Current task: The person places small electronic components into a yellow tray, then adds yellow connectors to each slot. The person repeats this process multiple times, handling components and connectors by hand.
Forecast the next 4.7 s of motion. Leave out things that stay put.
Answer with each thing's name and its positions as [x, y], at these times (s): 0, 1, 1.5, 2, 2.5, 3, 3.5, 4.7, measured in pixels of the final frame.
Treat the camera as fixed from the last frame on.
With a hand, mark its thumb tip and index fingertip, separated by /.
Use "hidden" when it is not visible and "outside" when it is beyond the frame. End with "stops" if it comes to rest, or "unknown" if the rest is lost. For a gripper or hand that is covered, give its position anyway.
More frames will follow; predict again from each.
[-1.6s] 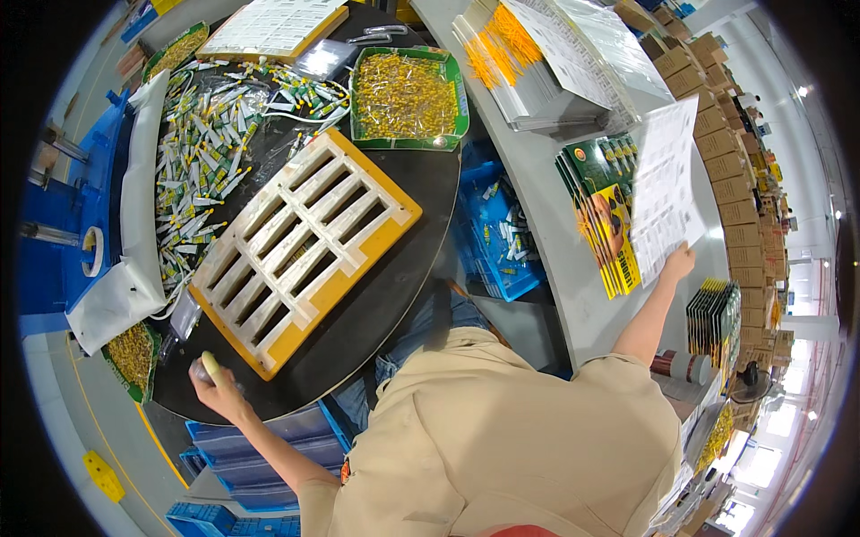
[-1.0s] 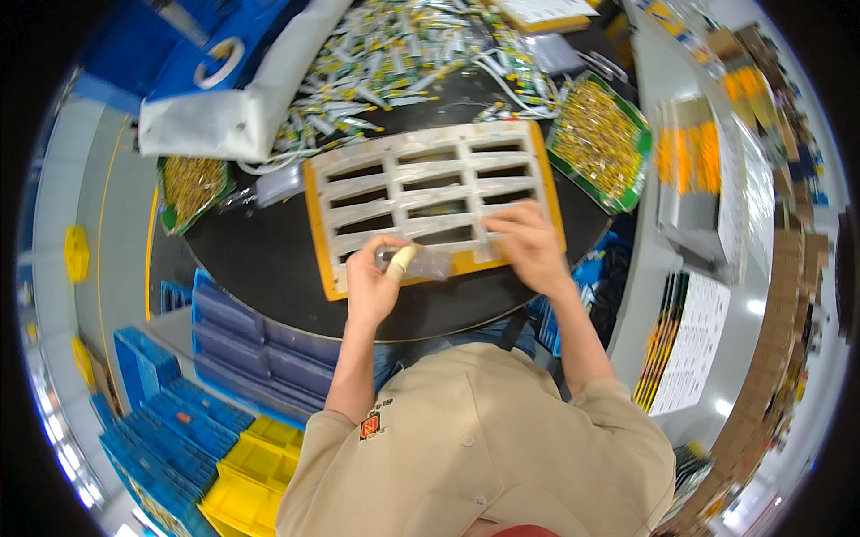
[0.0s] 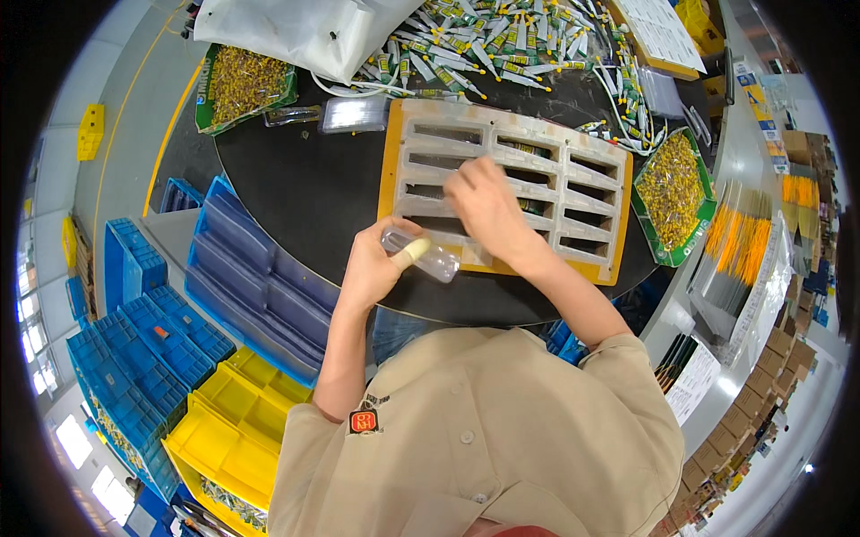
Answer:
stack of clear plastic blisters: [421, 254] [508, 212] [518, 244] [519, 271] [507, 294] [592, 215] [570, 129] [588, 219]
left hand: [426, 238]/[417, 237] [501, 205]/[487, 204] [508, 230]/[497, 228] [506, 251]/[494, 251] [497, 280]/[483, 278] [565, 203]/[554, 203] [518, 108]/[514, 106] [558, 201]/[550, 202]
right hand: [446, 201]/[446, 178] [522, 153]/[520, 142] [537, 168]/[543, 153] [525, 203]/[528, 193] [516, 246]/[529, 251] [605, 165]/[610, 159] [602, 166]/[609, 160] [594, 175]/[596, 160]

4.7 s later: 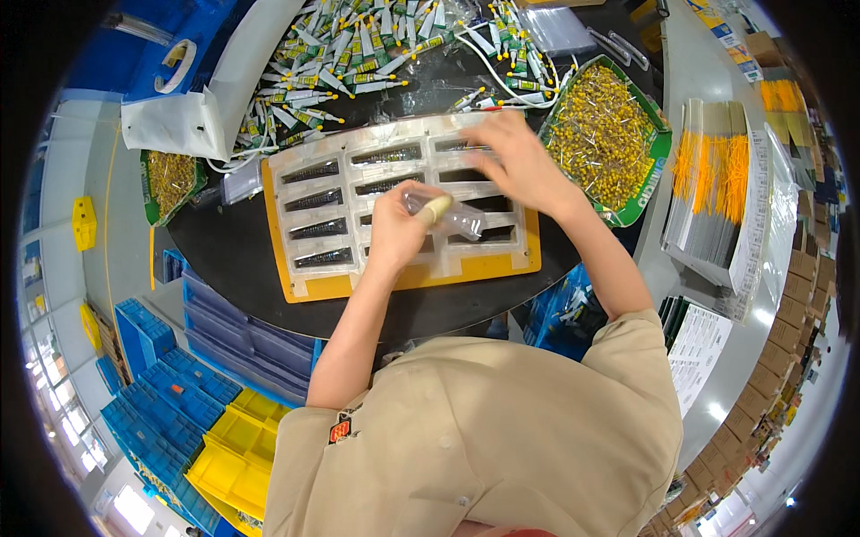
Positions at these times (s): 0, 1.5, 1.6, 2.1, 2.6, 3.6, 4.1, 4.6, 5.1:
stack of clear plastic blisters: [446, 215] hidden [233, 255] [243, 253] stops
yellow-capped glue tube: hidden hidden hidden [338, 84] [323, 201] stops
yellow-capped glue tube: hidden hidden hidden hidden hidden [302, 153] [315, 171] stops
yellow-capped glue tube: hidden hidden hidden hidden hidden hidden [346, 89] [394, 184] [394, 184]
yellow-capped glue tube: hidden hidden hidden hidden hidden hidden hidden [355, 80] [391, 217]
left hand: [443, 197]/[440, 199] [251, 236]/[242, 220] [258, 223]/[244, 211] [330, 109]/[335, 96] [317, 219]/[322, 202] [283, 177]/[275, 155] [323, 241]/[319, 205] [301, 94]/[314, 69] [313, 102]/[316, 86]
right hand: [469, 156]/[466, 139] [394, 197]/[389, 190] [381, 126]/[376, 120] [426, 148]/[415, 140] [370, 68]/[357, 53] [334, 230]/[334, 213] [353, 103]/[353, 89] [371, 82]/[359, 75] [424, 204]/[421, 200]

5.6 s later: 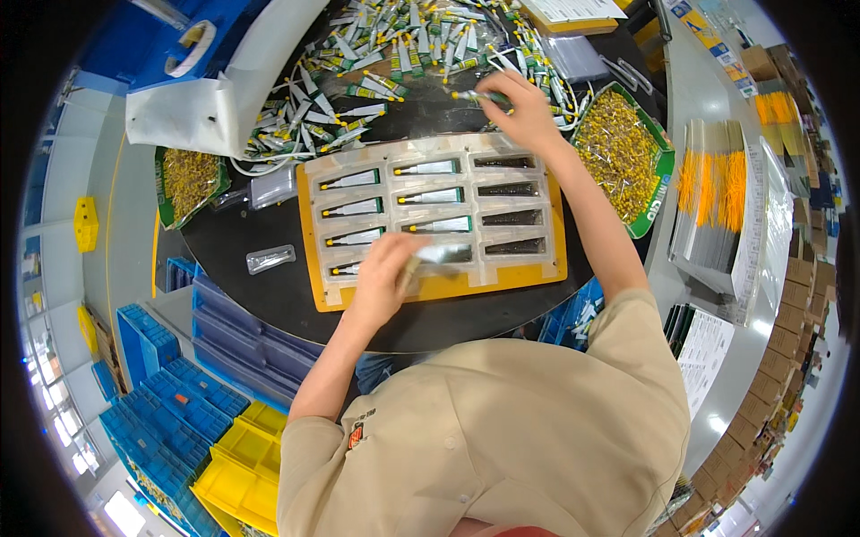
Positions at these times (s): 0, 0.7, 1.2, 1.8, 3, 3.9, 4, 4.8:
yellow-capped glue tube: [484, 97] [509, 161] stops
yellow-capped glue tube: hidden [464, 66] [504, 191] stops
handful of yellow-tipped nozzles: hidden hidden hidden [610, 143] [643, 144] [521, 150] [459, 171] [452, 185]
left hand: [411, 258]/[424, 239] [516, 262]/[538, 245] [394, 157]/[396, 127] [492, 222]/[514, 215] [629, 145]/[637, 131] [510, 162]/[506, 162] [448, 178]/[448, 179] [337, 181]/[338, 166]
right hand: [485, 103]/[481, 93] [469, 71]/[467, 58] [530, 204]/[519, 193] [599, 154]/[599, 124] [641, 150]/[642, 139] [521, 150]/[517, 143] [459, 169]/[456, 161] [461, 193]/[457, 183]

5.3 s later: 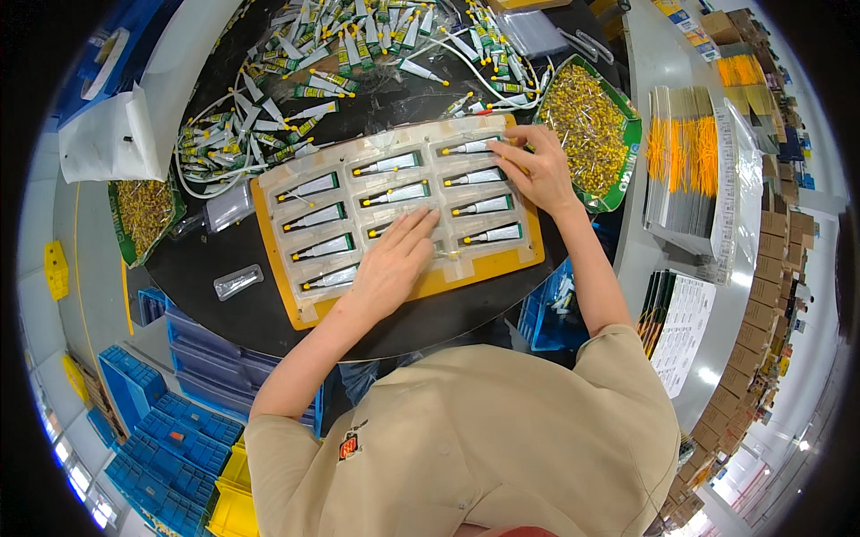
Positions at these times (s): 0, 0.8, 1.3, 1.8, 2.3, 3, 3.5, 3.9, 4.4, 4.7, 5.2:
handful of yellow-tipped nozzles: [496, 148] [405, 258] [336, 212] [386, 232] [430, 243] hidden hidden hidden hidden hidden hidden
left hand: [424, 253]/[423, 247] [390, 271]/[391, 260] [338, 283]/[340, 264] [305, 247]/[304, 240] [328, 223]/[331, 216] [322, 232]/[325, 225] [364, 252]/[366, 241] [408, 265]/[413, 254] [327, 270]/[333, 260] [316, 258]/[321, 247] [310, 230]/[315, 225]
right hand: [498, 160]/[492, 146] [419, 259]/[413, 248] [332, 209]/[332, 206] [388, 236]/[386, 226] [436, 247]/[432, 238] [417, 198]/[422, 194] [488, 159]/[483, 138] [462, 239]/[454, 211] [499, 224]/[499, 216] [478, 153]/[479, 148] [493, 239]/[486, 206]

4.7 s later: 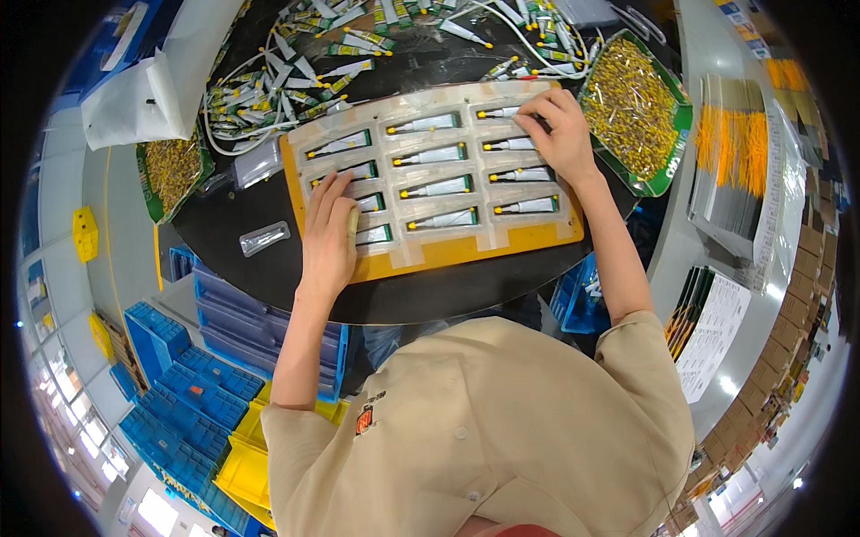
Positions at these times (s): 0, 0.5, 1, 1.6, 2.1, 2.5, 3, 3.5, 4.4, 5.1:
printed glue display card: hidden hidden [778, 188] [774, 131] [731, 79] [445, 213] [434, 211] [415, 215] [346, 226] [414, 214]
yellow slotted tray: [431, 177] [431, 177] [431, 177] [431, 177] [431, 177] [431, 177] [431, 177] [431, 177] [431, 177] [410, 183]
left hand: [346, 217]/[351, 206] [341, 188]/[346, 183] [431, 250]/[433, 247] [179, 155]/[156, 152] [243, 177]/[226, 159] [383, 158]/[373, 112] [411, 183]/[404, 137] [440, 182]/[436, 130] [351, 149]/[333, 130] [421, 169]/[422, 127]
right hand: [522, 119]/[523, 114] [532, 210]/[527, 174] [764, 181]/[776, 183] [756, 175]/[765, 173] [762, 235]/[773, 205] [516, 299]/[499, 289] [652, 148]/[640, 138] [644, 157]/[632, 148] [404, 137]/[407, 128] [673, 167]/[657, 157]

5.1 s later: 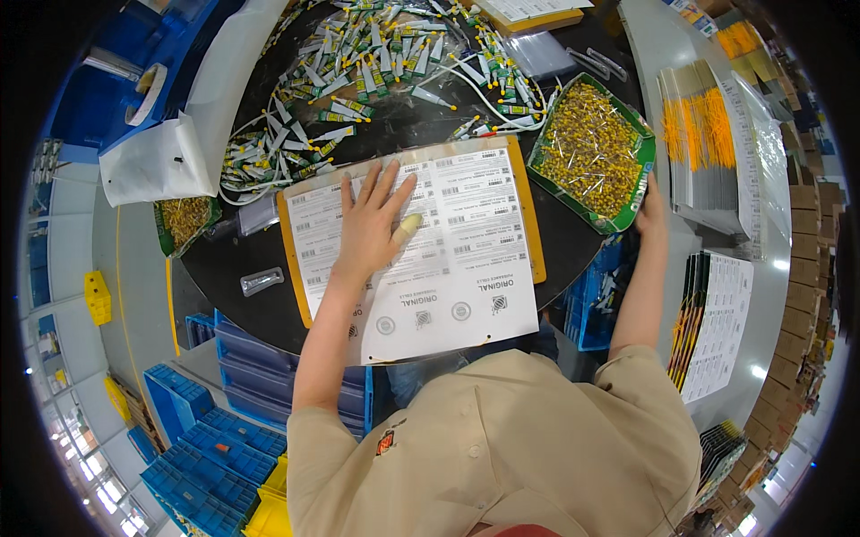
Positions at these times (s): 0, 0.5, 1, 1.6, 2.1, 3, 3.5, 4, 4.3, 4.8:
printed glue display card: [417, 255] [407, 263] [247, 277] hidden hidden hidden hidden hidden hidden hidden
printed glue display card: [537, 8] [537, 8] [537, 8] [464, 242] [403, 278] [716, 332] [719, 321] [713, 332] [714, 352] [714, 352]
yellow slotted tray: [410, 228] [405, 237] [269, 261] hidden hidden hidden hidden hidden hidden hidden
yellow slotted tray: [521, 7] [521, 7] [521, 7] [456, 201] [434, 215] stops
round black turntable: [390, 134] [386, 119] [398, 153] [393, 107] [405, 112] stops
stack of clear plastic blisters: hidden hidden [308, 305] [308, 305] [308, 305] [275, 294] [338, 284] [392, 292] [435, 276] [363, 263]
left hand: [418, 215]/[414, 178] [399, 211]/[404, 176] [399, 328]/[402, 314] [265, 323]/[276, 313] [388, 336]/[398, 337] [279, 314]/[270, 294] [348, 285]/[349, 279] [389, 287]/[387, 278] [430, 269]/[424, 269] [340, 252]/[341, 257]
right hand: [649, 168]/[633, 164] [619, 192]/[607, 179] [552, 302]/[548, 304] [471, 209]/[461, 180] [368, 266]/[378, 211] [718, 384]/[713, 382] [705, 368]/[707, 375] [713, 376]/[721, 377] [527, 257]/[520, 241] [359, 252]/[355, 244]

